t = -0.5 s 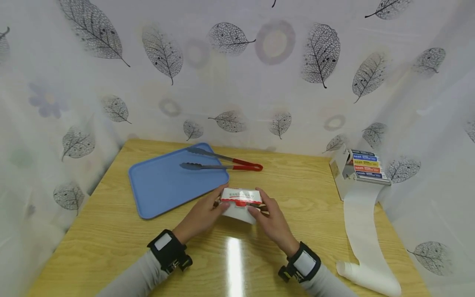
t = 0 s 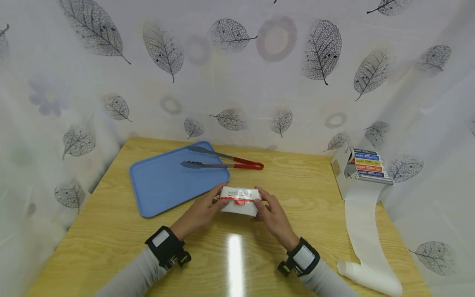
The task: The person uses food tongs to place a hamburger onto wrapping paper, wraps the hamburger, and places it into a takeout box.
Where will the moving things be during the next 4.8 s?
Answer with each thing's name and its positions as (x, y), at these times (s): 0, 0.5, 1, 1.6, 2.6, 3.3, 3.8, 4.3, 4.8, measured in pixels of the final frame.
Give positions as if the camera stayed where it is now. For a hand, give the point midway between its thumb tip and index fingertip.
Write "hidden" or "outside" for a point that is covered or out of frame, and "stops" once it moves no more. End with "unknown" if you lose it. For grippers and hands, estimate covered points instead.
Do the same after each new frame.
left hand: (228, 190) (232, 195) (232, 196) (233, 197) (233, 195) (231, 200) (229, 200) (231, 207) unknown
right hand: (255, 193) (248, 199) (248, 196) (246, 196) (247, 195) (235, 200) (249, 208) (253, 209) unknown

